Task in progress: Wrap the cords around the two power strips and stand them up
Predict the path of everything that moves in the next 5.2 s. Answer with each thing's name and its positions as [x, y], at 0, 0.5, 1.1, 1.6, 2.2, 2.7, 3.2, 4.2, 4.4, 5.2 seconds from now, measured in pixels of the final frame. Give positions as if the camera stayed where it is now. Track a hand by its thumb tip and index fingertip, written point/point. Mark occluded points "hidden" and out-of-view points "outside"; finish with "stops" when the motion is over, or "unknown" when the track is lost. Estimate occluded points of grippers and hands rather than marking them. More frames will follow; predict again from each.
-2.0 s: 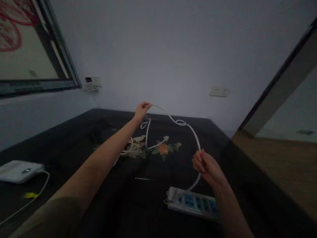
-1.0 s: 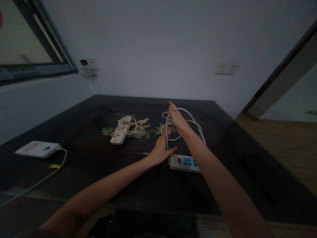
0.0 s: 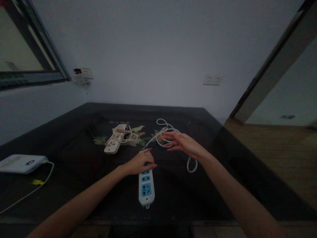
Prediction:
white power strip with blue sockets and cord: [146, 180] [145, 179] [145, 174] [146, 168] [147, 168] [146, 168] [145, 168] [148, 164] [148, 165] [149, 169]
left hand: [157, 167]/[154, 171] [186, 140]/[186, 138] [182, 106]/[179, 112] [163, 100]/[161, 105] [140, 107]/[136, 109] [145, 104]/[144, 107] [151, 109]/[150, 111] [135, 90]/[138, 91] [137, 90]/[139, 92] [150, 105]/[148, 103]
right hand: [173, 130]/[169, 133] [186, 147]/[186, 149] [199, 131]/[194, 135] [218, 107]/[213, 107] [216, 84]/[223, 85] [202, 88]/[203, 94] [222, 20]/[229, 28] [195, 82]/[199, 83] [200, 75]/[201, 83] [186, 93]/[186, 94]

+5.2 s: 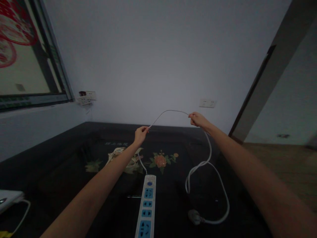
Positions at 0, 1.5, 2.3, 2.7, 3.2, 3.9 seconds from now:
white power strip with blue sockets and cord: [147, 208] [143, 213] [156, 206] [146, 209] [156, 212] [151, 211]
left hand: [149, 128]/[148, 126] [197, 164]/[204, 163] [199, 147]/[198, 144] [195, 140]/[194, 137] [192, 134]/[191, 132] [192, 132]/[192, 131]
right hand: [185, 117]/[185, 118] [204, 173]/[206, 169] [260, 178]/[243, 174] unknown

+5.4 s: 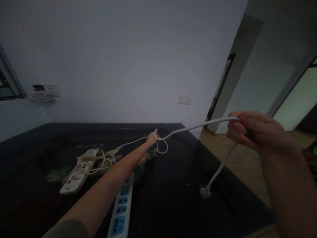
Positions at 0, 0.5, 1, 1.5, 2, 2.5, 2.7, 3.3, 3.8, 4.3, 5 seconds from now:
white power strip with blue sockets and cord: [122, 205] [130, 192] [124, 203] [121, 207] [122, 205] [123, 206] [123, 206] [123, 207] [124, 205] [122, 198] [119, 206]
right hand: [237, 113]/[238, 131] [221, 142]/[226, 165] [202, 145]/[201, 152] [191, 154]/[193, 154] [185, 154]/[189, 150] [178, 163]/[176, 159] [180, 203]/[174, 198] [157, 210]/[155, 192] [127, 204]/[134, 189] [141, 184]/[137, 179] [136, 170]/[136, 172]

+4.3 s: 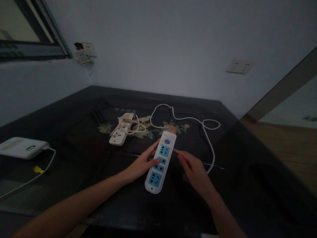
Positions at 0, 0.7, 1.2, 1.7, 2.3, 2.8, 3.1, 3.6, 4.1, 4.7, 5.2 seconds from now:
white power strip with blue sockets and cord: [160, 163] [161, 170] [156, 152] [156, 153] [152, 149] [149, 146] [151, 151] [154, 148] [153, 150] [153, 148] [157, 150]
left hand: [163, 160]/[161, 141] [155, 171]/[169, 153] [157, 150]/[155, 137] [157, 151]/[156, 138] [152, 143]/[152, 137] [148, 140]/[153, 140] [149, 145]/[156, 148] [150, 144]/[155, 142] [154, 147]/[156, 144] [157, 152]/[156, 142] [157, 155]/[157, 137]
right hand: [179, 156]/[174, 150] [174, 141]/[173, 143] [183, 135]/[181, 136] [166, 153]/[163, 161] [156, 163]/[157, 173] [160, 163]/[156, 152] [159, 164]/[153, 153] [158, 165]/[152, 155] [157, 169]/[151, 158] [159, 161]/[164, 149] [165, 165]/[168, 162]

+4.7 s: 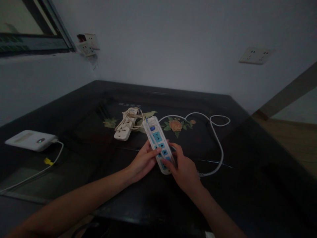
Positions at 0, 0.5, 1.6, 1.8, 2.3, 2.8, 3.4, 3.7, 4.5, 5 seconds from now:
white power strip with blue sockets and cord: [159, 145] [163, 147] [181, 148] [182, 149] [180, 147] [179, 142] [199, 158] [202, 150] [178, 122] [148, 104]
left hand: [163, 149]/[162, 138] [164, 152]/[163, 133] [190, 152]/[193, 144] [191, 152]/[191, 147] [188, 149]/[189, 145] [186, 146]/[183, 140] [196, 174]/[197, 154] [198, 169]/[195, 149] [182, 129]/[180, 115] [151, 101]/[149, 101]
right hand: [165, 158]/[170, 146] [171, 162]/[174, 159] [204, 131]/[201, 121] [204, 132]/[201, 121] [209, 131]/[205, 125] [212, 128]/[212, 127] [211, 128]/[200, 136] [197, 127]/[193, 138] [184, 126]/[183, 137] [192, 122]/[189, 127]

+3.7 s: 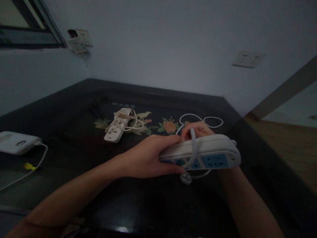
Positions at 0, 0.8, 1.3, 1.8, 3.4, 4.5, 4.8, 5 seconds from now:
white power strip with blue sockets and cord: [191, 154] [168, 124] [138, 105] [138, 107] [169, 130] [171, 148] [179, 160] [182, 164]
left hand: [186, 174]/[184, 153] [171, 132]/[170, 117] [142, 101]/[140, 101] [142, 98]/[143, 102] [169, 136]/[169, 124] [173, 154]/[174, 144] [177, 169]/[177, 159] [178, 173]/[179, 159]
right hand: [187, 130]/[184, 141] [175, 129]/[174, 139] [183, 124]/[181, 129] [188, 126]/[185, 132] [180, 131]/[181, 131] [192, 149]/[190, 153] [192, 136]/[192, 141] [188, 136]/[189, 140]

